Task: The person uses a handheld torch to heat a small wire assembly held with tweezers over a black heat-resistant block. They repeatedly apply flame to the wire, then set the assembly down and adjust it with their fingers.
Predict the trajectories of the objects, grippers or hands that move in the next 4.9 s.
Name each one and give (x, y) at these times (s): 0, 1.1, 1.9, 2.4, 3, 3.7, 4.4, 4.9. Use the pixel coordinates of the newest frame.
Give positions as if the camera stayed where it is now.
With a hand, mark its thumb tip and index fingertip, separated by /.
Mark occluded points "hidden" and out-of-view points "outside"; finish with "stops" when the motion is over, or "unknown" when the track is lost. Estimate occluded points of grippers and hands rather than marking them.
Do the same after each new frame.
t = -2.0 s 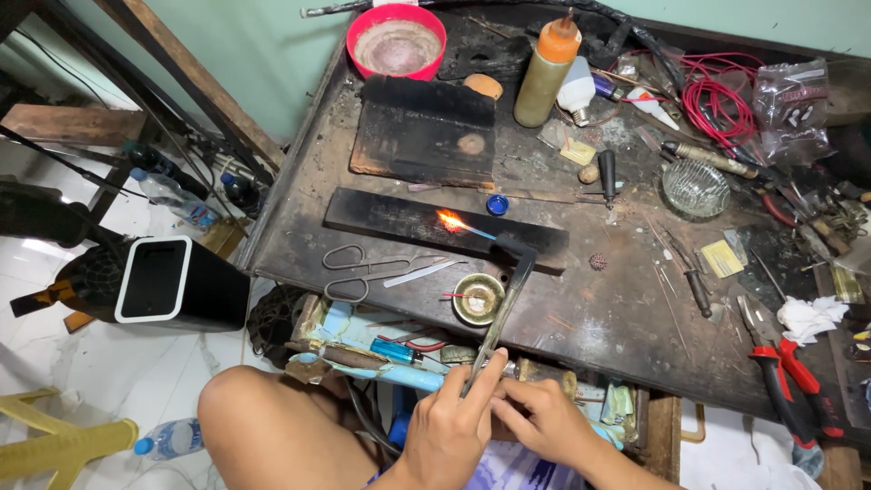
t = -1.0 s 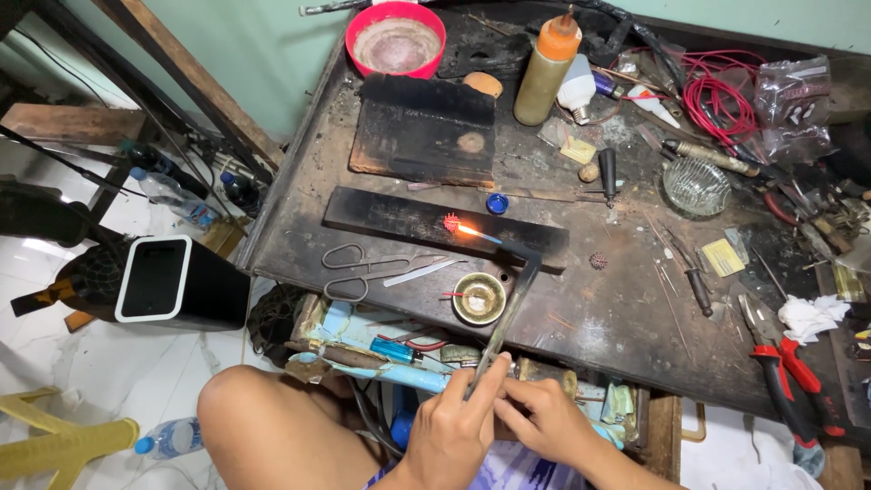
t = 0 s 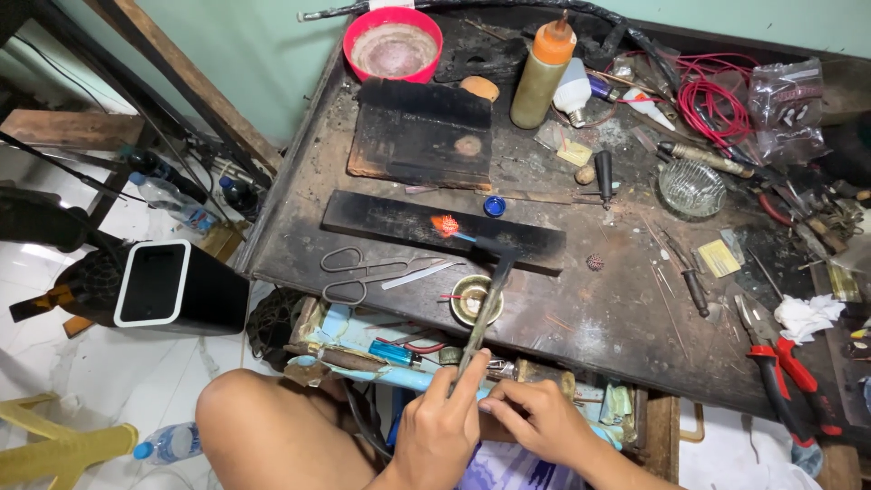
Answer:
handheld gas torch: (480, 327) (485, 321) (487, 323) (482, 319) (480, 318) (150, 183) hidden hidden
left hand: (465, 386)/(484, 354) (470, 385)/(488, 348) (471, 389)/(491, 350) (470, 378)/(485, 345) (466, 377)/(483, 345) (153, 191)/(146, 167) (233, 198)/(236, 194) (406, 286)/(409, 286)

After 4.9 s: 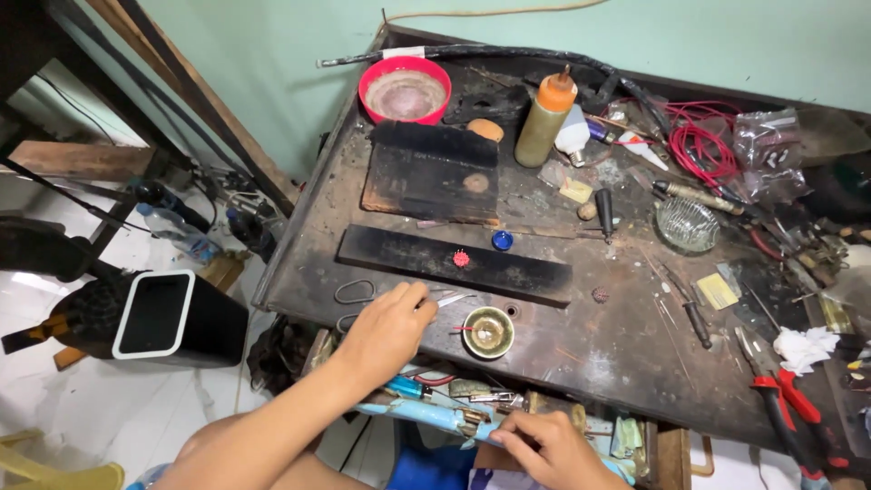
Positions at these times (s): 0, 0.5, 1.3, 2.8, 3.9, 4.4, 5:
small round wire assembly: (460, 257) (460, 257) (461, 257) (509, 287) (515, 300) (517, 300) (525, 276)
metal tweezers: (444, 301) (435, 310) (434, 245) (465, 263) (473, 299) (472, 300) (486, 283)
left hand: (418, 318)/(421, 318) (387, 332)/(415, 324) (414, 257)/(423, 252) (431, 292)/(448, 289) (445, 303)/(453, 310) (451, 311)/(455, 314) (465, 299)/(469, 289)
right hand: (493, 434)/(504, 448) (495, 432)/(500, 448) (495, 432)/(503, 447) (495, 432)/(503, 444) (497, 431)/(507, 442) (497, 432)/(509, 442) (497, 367)/(487, 342)

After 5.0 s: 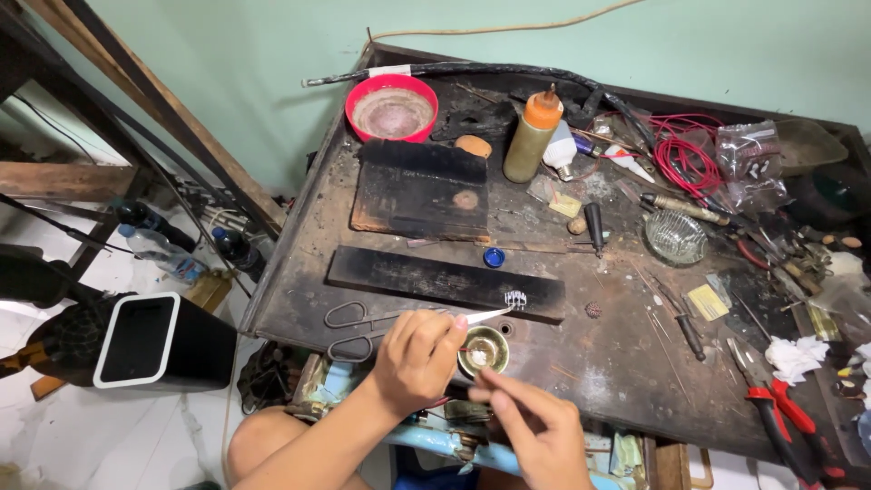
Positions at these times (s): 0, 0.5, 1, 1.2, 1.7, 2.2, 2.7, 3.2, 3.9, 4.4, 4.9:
handheld gas torch: hidden hidden hidden hidden hidden hidden hidden (235, 208) (397, 353) (492, 395) (477, 405)
small round wire assembly: (516, 299) (522, 303) (528, 260) (478, 268) (447, 278) stops
metal tweezers: (476, 317) (486, 328) (519, 303) (506, 286) (477, 272) (477, 271) (535, 307) (584, 342) (583, 361) stops
blue lighter: (399, 411) (399, 411) (399, 411) (399, 411) (399, 411) (399, 411) (399, 411) (399, 411) (399, 411) (417, 399) (439, 384)
left hand: (456, 327)/(459, 317) (473, 345)/(471, 346) (411, 349)/(408, 332) (225, 275)/(234, 276) (186, 260)/(185, 256) (195, 261)/(196, 259) (256, 250)/(259, 240) (239, 248)/(247, 255) (357, 433)/(380, 427) (427, 444)/(406, 423) (441, 342)/(452, 397)
right hand: (491, 396)/(480, 369) (486, 341)/(481, 327) (519, 314)/(510, 311) (514, 293)/(510, 295) (479, 280)/(479, 269) (481, 280)/(479, 267) (544, 318)/(541, 308) (592, 354)/(589, 345) (378, 440)/(372, 399) (482, 474)/(475, 432) outside/(484, 437)

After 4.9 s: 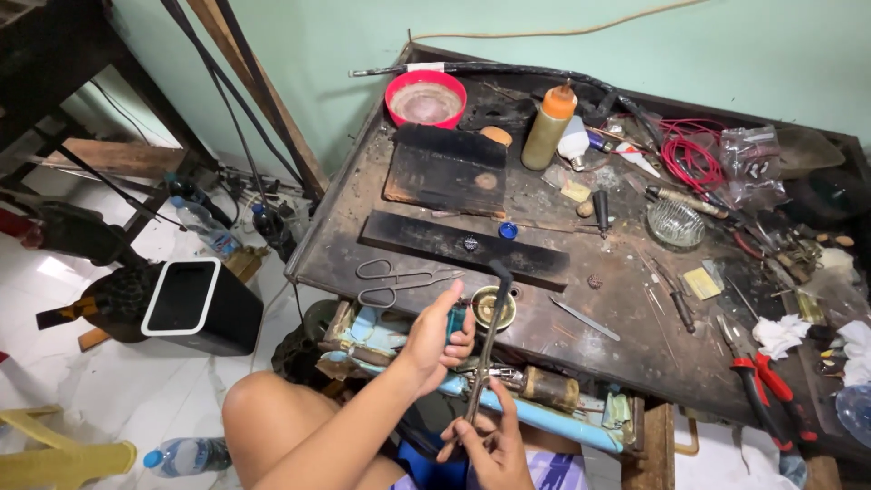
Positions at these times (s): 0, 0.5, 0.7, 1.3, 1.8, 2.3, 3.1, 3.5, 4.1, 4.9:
handheld gas torch: (487, 348) (484, 353) (477, 354) (474, 354) (472, 348) (465, 343) (411, 318) (409, 313) (396, 307) (408, 309)
blue lighter: (456, 321) (465, 318) (464, 314) (462, 322) (421, 347) (392, 329) stops
left hand: (460, 283)/(467, 329) (475, 280)/(472, 294) (469, 281)/(479, 312) (458, 299)/(471, 317) (435, 344)/(416, 349) (436, 376)/(434, 357) (401, 367)/(396, 342) (398, 365)/(393, 343) (389, 354)/(382, 333) (399, 357)/(394, 335)
right hand: (462, 425)/(491, 377) (456, 430)/(491, 375) (446, 436)/(482, 378) (442, 428)/(479, 371) (438, 423)/(479, 362) (437, 419)/(473, 355) (501, 401)/(488, 378) (497, 404)/(500, 394) stops

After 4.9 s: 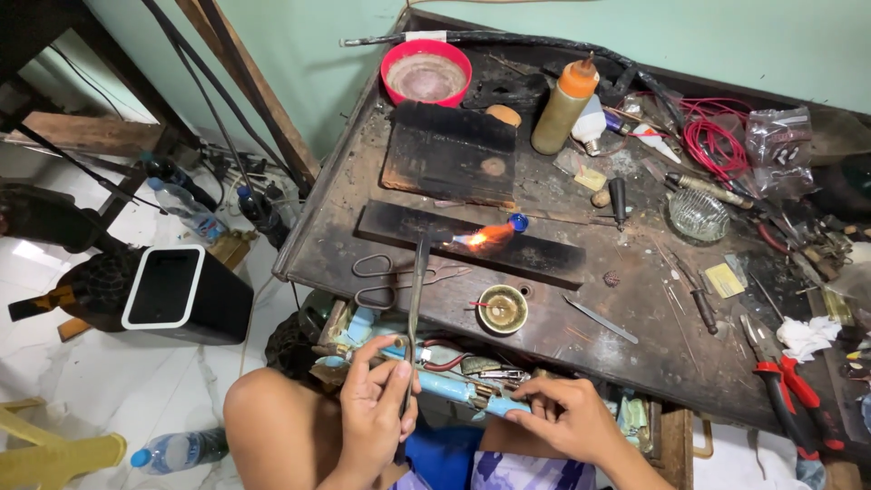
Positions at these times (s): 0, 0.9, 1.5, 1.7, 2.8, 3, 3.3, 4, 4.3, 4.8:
handheld gas torch: (414, 313) (412, 320) (424, 321) (422, 320) (418, 316) (417, 316) (394, 308) (396, 312) stops
left hand: (405, 367)/(398, 341) (404, 376)/(396, 352) (414, 380)/(407, 354) (413, 377)/(407, 355) (410, 375)/(403, 351) (407, 373)/(402, 349) (389, 359)/(381, 335) (389, 363)/(381, 339) (390, 363)/(382, 337) (390, 370)/(382, 348)

